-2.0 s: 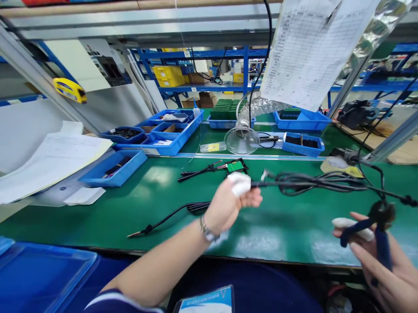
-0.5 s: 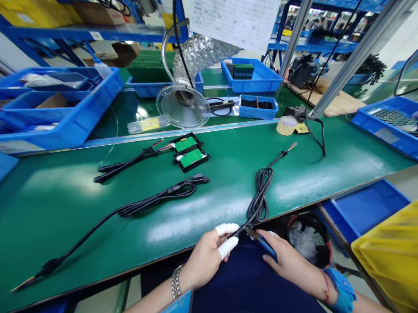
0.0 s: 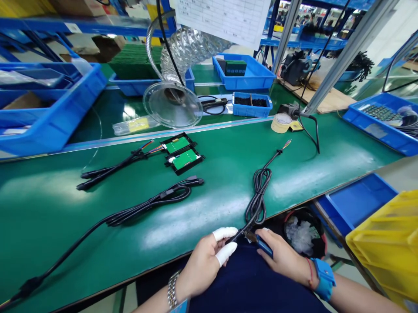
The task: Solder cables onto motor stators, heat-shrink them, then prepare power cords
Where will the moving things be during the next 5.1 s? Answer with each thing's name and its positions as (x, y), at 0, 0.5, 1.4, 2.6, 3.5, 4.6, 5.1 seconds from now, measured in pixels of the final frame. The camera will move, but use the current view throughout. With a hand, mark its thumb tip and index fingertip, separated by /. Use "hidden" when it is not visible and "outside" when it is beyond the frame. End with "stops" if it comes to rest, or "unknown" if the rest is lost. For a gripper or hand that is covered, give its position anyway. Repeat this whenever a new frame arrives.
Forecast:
bundled black power cord: (258, 197) (258, 196) (258, 196) (257, 193) (244, 160) stops
bundled black power cord: (147, 204) (147, 204) (147, 204) (147, 204) (147, 204) (242, 191) (248, 193)
blue-handled cutting pliers: (259, 242) (259, 241) hidden (264, 235) (256, 174) (264, 235) (258, 241)
left hand: (238, 244)/(239, 234) (236, 242)/(238, 233) (236, 244)/(237, 235) (230, 237)/(229, 230) (196, 188)/(198, 189) (218, 223)/(218, 221) (231, 234)/(233, 223)

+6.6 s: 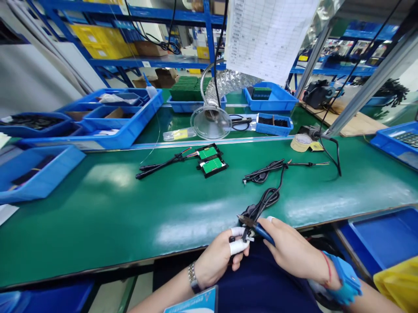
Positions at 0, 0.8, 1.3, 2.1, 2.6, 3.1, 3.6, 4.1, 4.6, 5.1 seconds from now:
bundled black power cord: (263, 205) (261, 206) (265, 211) (270, 210) (267, 205) (266, 204) (265, 204) (266, 209) (271, 206) (271, 206)
blue-handled cutting pliers: (257, 229) (272, 251) (266, 249) (270, 247) (267, 237) (266, 232) (267, 234) (309, 202) (333, 195) (333, 195)
black cord connector piece: hidden hidden (231, 237) (236, 230) (231, 222) (229, 220) (230, 222) (221, 227) (268, 250) (313, 271)
left hand: (253, 240)/(251, 242) (245, 229)/(246, 238) (247, 233)/(247, 243) (251, 228)/(251, 239) (246, 219)/(247, 229) (242, 215)/(245, 225) (243, 217)/(245, 226) (236, 229)/(237, 229) (242, 220)/(247, 218) (288, 236)/(304, 231)
right hand: (269, 242)/(256, 228) (275, 272)/(259, 238) (279, 273)/(261, 239) (272, 264)/(263, 250) (271, 255)/(270, 247) (267, 245)/(262, 230) (268, 244)/(265, 243) (306, 210)/(305, 200) (296, 206)/(278, 225) (301, 249)/(299, 261)

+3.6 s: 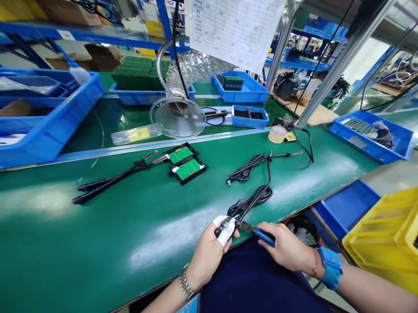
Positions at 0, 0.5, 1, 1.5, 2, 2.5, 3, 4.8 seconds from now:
bundled black power cord: (246, 169) (246, 169) (246, 169) (246, 169) (246, 169) (246, 176) (9, 136) hidden
bundled black power cord: (252, 201) (254, 205) (258, 201) (258, 201) (253, 217) (205, 208) (32, 195) hidden
blue-handled cutting pliers: (259, 233) (292, 191) (305, 178) stops
black cord connector piece: (219, 231) (210, 241) (262, 247) (300, 252) hidden hidden hidden hidden
left hand: (233, 223)/(236, 231) (227, 238)/(228, 237) (235, 233)/(240, 228) (281, 232)/(294, 223) (261, 211)/(270, 224) (193, 197)/(211, 196) outside unknown
right hand: (261, 241)/(258, 241) (291, 200)/(288, 190) (285, 201)/(270, 223) (289, 236)/(288, 247) (304, 233)/(302, 236) (259, 175)/(243, 168) unknown

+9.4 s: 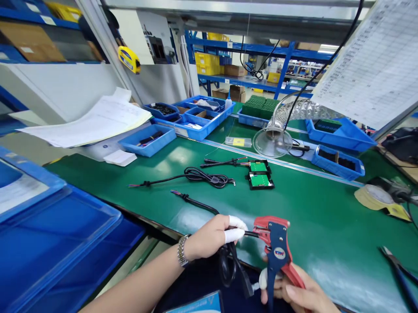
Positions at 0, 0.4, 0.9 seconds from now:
right hand: (291, 290)/(266, 268) (288, 298)/(262, 267) (285, 310)/(262, 271)

